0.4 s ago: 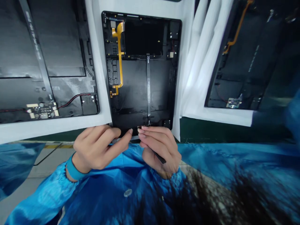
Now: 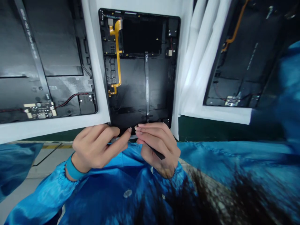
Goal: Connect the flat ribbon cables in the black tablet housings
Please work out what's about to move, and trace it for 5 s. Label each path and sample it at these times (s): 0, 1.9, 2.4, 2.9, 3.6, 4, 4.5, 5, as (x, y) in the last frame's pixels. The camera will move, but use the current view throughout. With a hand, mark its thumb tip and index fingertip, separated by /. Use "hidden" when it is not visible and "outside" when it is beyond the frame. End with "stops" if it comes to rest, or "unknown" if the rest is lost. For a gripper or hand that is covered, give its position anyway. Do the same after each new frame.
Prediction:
thin black tweezers: (158, 154) (155, 158) (156, 158) (151, 157) (143, 156) (139, 152) (139, 151) (156, 147)
left hand: (125, 138)/(129, 132) (126, 139)/(130, 131) (125, 139)/(130, 132) (125, 139)/(131, 131) (108, 140)/(113, 132) (108, 138)/(113, 133) (107, 134)/(112, 134) (107, 134)/(113, 135)

